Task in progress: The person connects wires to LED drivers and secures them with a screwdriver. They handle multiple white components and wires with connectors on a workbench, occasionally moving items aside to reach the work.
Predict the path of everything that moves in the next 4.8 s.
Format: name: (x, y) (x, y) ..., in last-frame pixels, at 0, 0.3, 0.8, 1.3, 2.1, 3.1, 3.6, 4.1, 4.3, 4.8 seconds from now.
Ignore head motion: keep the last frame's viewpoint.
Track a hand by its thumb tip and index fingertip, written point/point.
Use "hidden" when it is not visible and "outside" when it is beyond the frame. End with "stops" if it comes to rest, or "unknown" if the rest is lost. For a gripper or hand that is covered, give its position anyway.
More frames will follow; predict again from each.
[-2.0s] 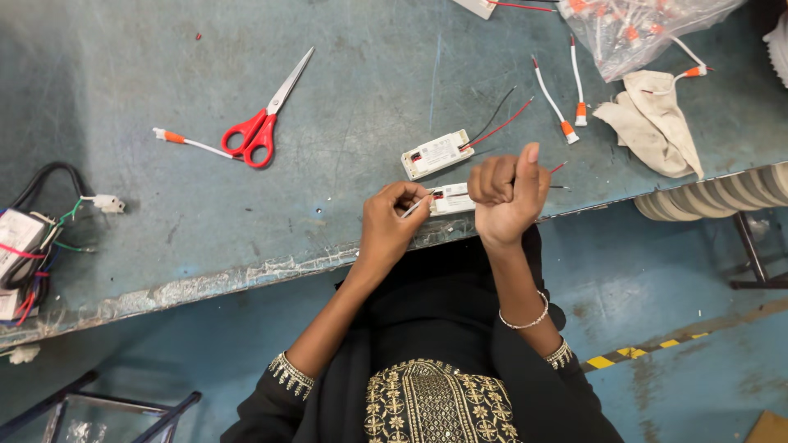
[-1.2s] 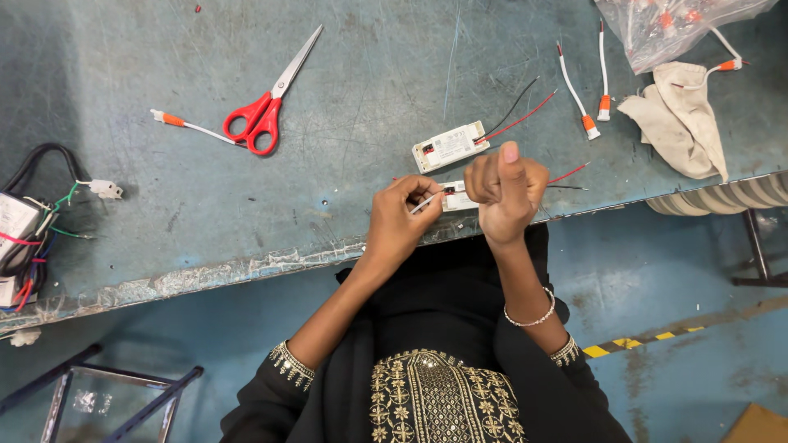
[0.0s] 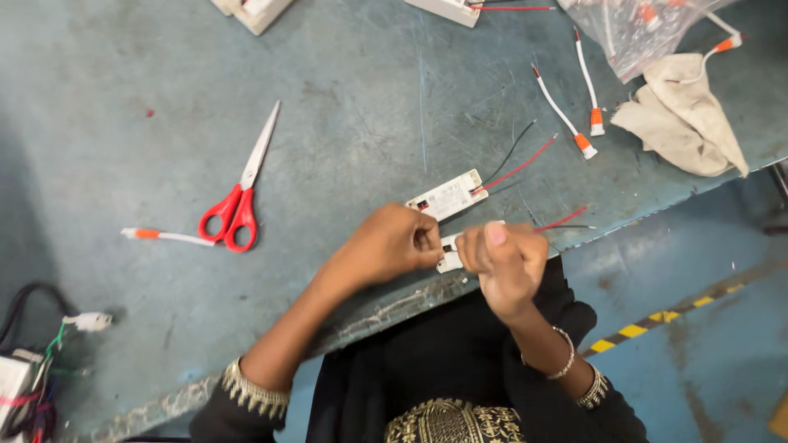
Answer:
green-handled screwdriver: (461, 250) (450, 242) (482, 358) (467, 326) (478, 243) (486, 227) (465, 235) (462, 238) (458, 240) (457, 242)
white cable with orange connector: hidden hidden hidden hidden hidden (381, 250) (381, 256) (386, 282) (386, 284) (390, 290)
left hand: (439, 258)/(430, 250) (437, 264)/(431, 259) (443, 274)/(433, 270) (440, 276)/(429, 272) (446, 237)/(433, 224) (444, 226)/(437, 223) (446, 230)/(439, 227) (454, 239)/(442, 237) (453, 241)/(444, 237) (453, 245)/(448, 233)
right hand: (503, 229)/(500, 270) (470, 263)/(477, 294) (500, 415)/(521, 398) (469, 378)/(491, 374) (456, 216)/(457, 242) (549, 169)/(537, 214) (495, 185)/(502, 224) (487, 185)/(498, 220) (479, 194)/(491, 228) (479, 195)/(492, 230)

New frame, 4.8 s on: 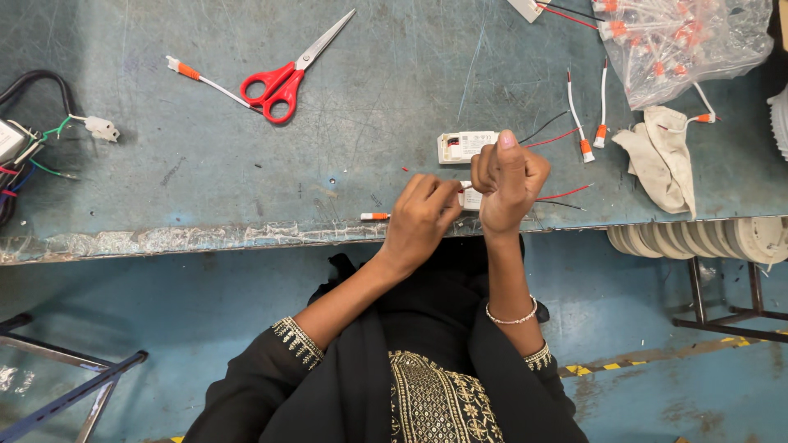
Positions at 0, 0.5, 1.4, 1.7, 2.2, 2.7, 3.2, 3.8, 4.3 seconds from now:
green-handled screwdriver: (472, 186) (473, 186) (471, 187) (474, 187) (474, 184) (519, 187) (509, 73) (568, 100) (504, 145)
white LED driver: (473, 197) (473, 197) (473, 197) (473, 197) (473, 197) (479, 185) (480, 66) (493, 8) (493, 8)
white cable with orange connector: (387, 217) (388, 215) (380, 212) (380, 206) (391, 200) (387, 209) (416, 38) outside outside
white cable with orange connector: (576, 118) (576, 118) (576, 118) (576, 118) (576, 118) (576, 118) (576, 118) (591, 73) (432, 136)
left hand: (455, 201)/(457, 185) (457, 200)/(457, 186) (450, 191)/(444, 187) (448, 190)/(441, 189) (447, 185)/(442, 187) (439, 193)/(446, 168) (432, 73)/(433, 46) (437, 70)/(441, 64) (463, 117)/(478, 117)
right hand: (514, 138)/(506, 185) (516, 140)/(509, 187) (514, 142)/(506, 187) (518, 143)/(509, 189) (518, 141)/(509, 185) (485, 182)/(497, 144) (470, 81)/(489, 48) (547, 98)/(557, 98) (470, 121)/(472, 126)

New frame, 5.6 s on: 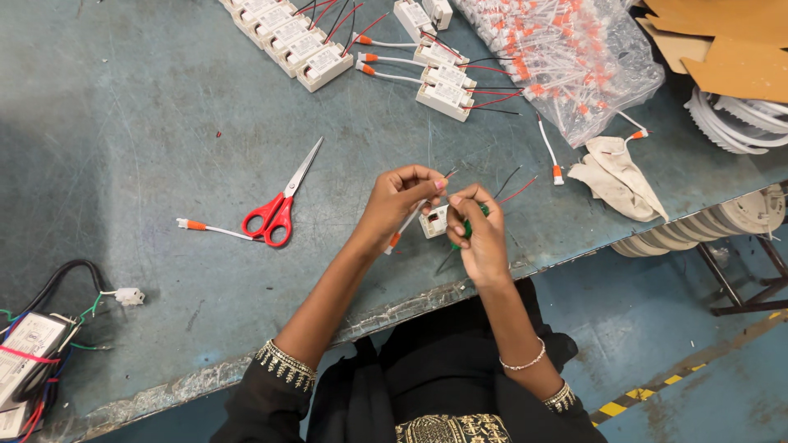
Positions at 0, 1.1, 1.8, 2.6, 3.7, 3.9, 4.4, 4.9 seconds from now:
green-handled screwdriver: (465, 231) (487, 238) (460, 226) (450, 227) (450, 226) (449, 226) (452, 223) (450, 219)
white cable with orange connector: (412, 217) hidden hidden (349, 259) (349, 257) (351, 258) (351, 252) (356, 249)
left hand: (441, 183)/(444, 184) (424, 216)/(421, 220) (427, 231)/(420, 232) (424, 232)/(419, 232) (423, 235)/(419, 234) (424, 235)/(420, 235) (427, 233)/(424, 231) (432, 231)/(431, 221)
right hand: (457, 199)/(461, 206) (457, 230)/(470, 216) (521, 183)/(499, 225) (494, 193)/(490, 229) (496, 190)/(491, 228) (490, 190)/(489, 229) (496, 184)/(489, 224) (490, 187)/(489, 225)

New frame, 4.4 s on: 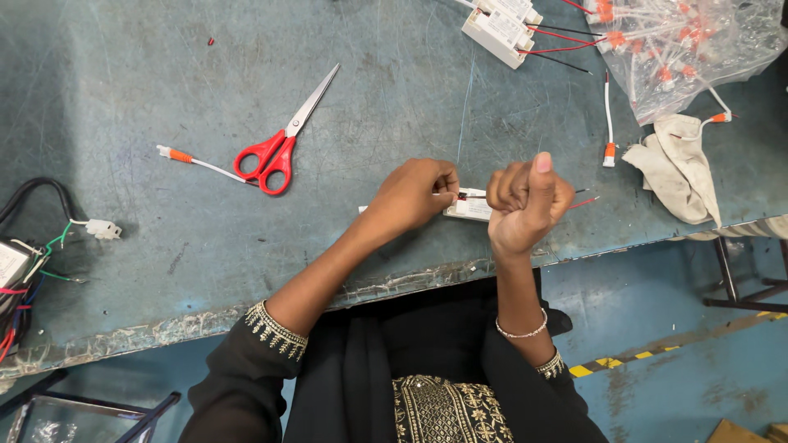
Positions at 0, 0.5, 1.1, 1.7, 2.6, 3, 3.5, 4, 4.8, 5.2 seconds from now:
green-handled screwdriver: (485, 197) (484, 192) (481, 190) (483, 185) (518, 163) (519, 162) (523, 165) (524, 165) (526, 158) (544, 160)
white LED driver: (474, 206) (474, 206) (474, 206) (474, 206) (474, 206) (474, 206) (474, 206) (474, 206) (474, 206) (489, 194)
white cable with orange connector: (364, 208) (370, 205) (367, 210) (376, 237) (388, 263) (385, 257) (386, 258) (387, 234) (387, 204) (383, 222)
left hand: (451, 197)/(447, 194) (457, 196)/(458, 184) (463, 201)/(455, 193) (458, 195)/(453, 184) (452, 186)/(454, 177) (454, 185)/(456, 176) (456, 191)/(457, 181) (451, 177)/(445, 172) (453, 163)/(443, 156) (450, 172)/(449, 155)
right hand: (550, 162)/(526, 204) (542, 164)/(526, 206) (537, 153)/(522, 196) (535, 126)/(520, 172) (511, 124)/(501, 166) (512, 124)/(503, 168) (516, 126)/(507, 172) (516, 126)/(507, 172) (522, 121)/(510, 167) (512, 131)/(513, 166)

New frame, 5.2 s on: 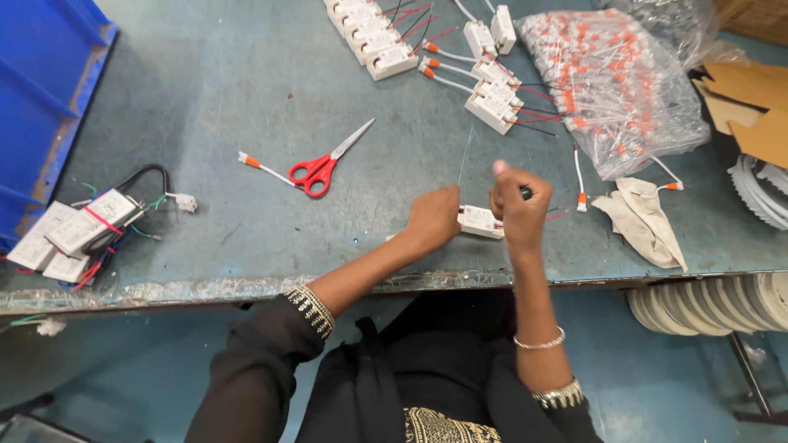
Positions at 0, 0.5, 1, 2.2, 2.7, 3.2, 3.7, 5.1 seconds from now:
green-handled screwdriver: (523, 192) (501, 217) hidden (362, 128) (348, 142) (326, 129) (369, 126) (461, 275)
white LED driver: (481, 223) (478, 207) (482, 110) (490, 94) stops
white cable with orange connector: (392, 237) (437, 195) (438, 100) (485, 145) stops
white cable with orange connector: (580, 178) (580, 178) (580, 178) (580, 178) (580, 178) (580, 178) (578, 178) (437, 318)
row of white LED drivers: (368, 32) (368, 32) (368, 32) (351, 24) (374, 66) (437, 183) (457, 196) (457, 196)
left hand: (452, 216)/(452, 202) (446, 174)/(445, 172) (418, 139)/(416, 140) (379, 130)/(382, 133) (359, 135)/(366, 139) (338, 120)/(342, 125) (385, 126)/(386, 132) (454, 286)/(469, 295)
right hand: (497, 167)/(500, 198) (472, 219)/(486, 197) (473, 112)/(492, 82) outside (322, 14)/outside (404, 117)/(429, 97) (556, 182)/(576, 179) (503, 290)/(486, 272)

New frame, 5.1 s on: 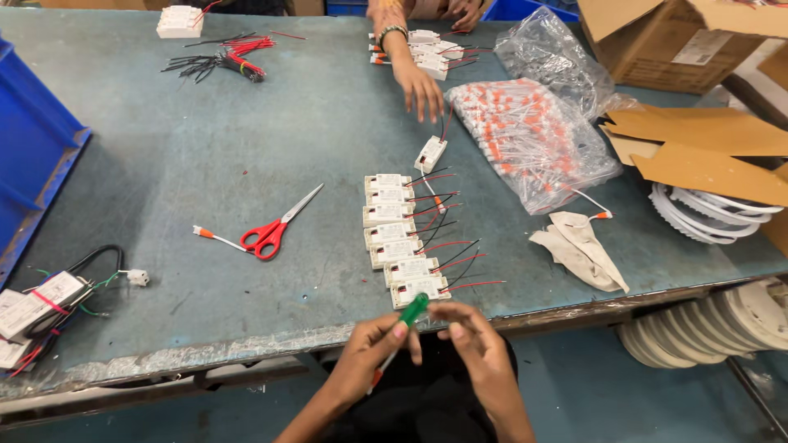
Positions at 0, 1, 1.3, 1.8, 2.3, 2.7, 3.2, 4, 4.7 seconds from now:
green-handled screwdriver: (410, 316) (482, 341) (484, 351) (474, 345) (466, 341) (466, 344) (475, 341) (474, 340) (446, 360)
white cable with orange connector: (385, 363) (435, 339) (440, 348) (426, 344) (401, 361) (424, 338) (430, 337) (434, 330) (423, 322)
left hand: (402, 328)/(422, 336) (433, 342)/(436, 321) (439, 348)/(440, 348) (428, 340)/(431, 341) (421, 338)/(426, 341) (424, 341)/(430, 338) (428, 341)/(433, 339) (435, 331)/(439, 330) (424, 320)/(428, 319)
right hand: (454, 327)/(438, 311) (466, 338)/(460, 331) (457, 344)/(453, 341) (446, 337)/(442, 339) (438, 335)/(435, 333) (437, 335)/(435, 335) (445, 331)/(444, 335) (449, 328)/(450, 329) (448, 321)/(448, 328)

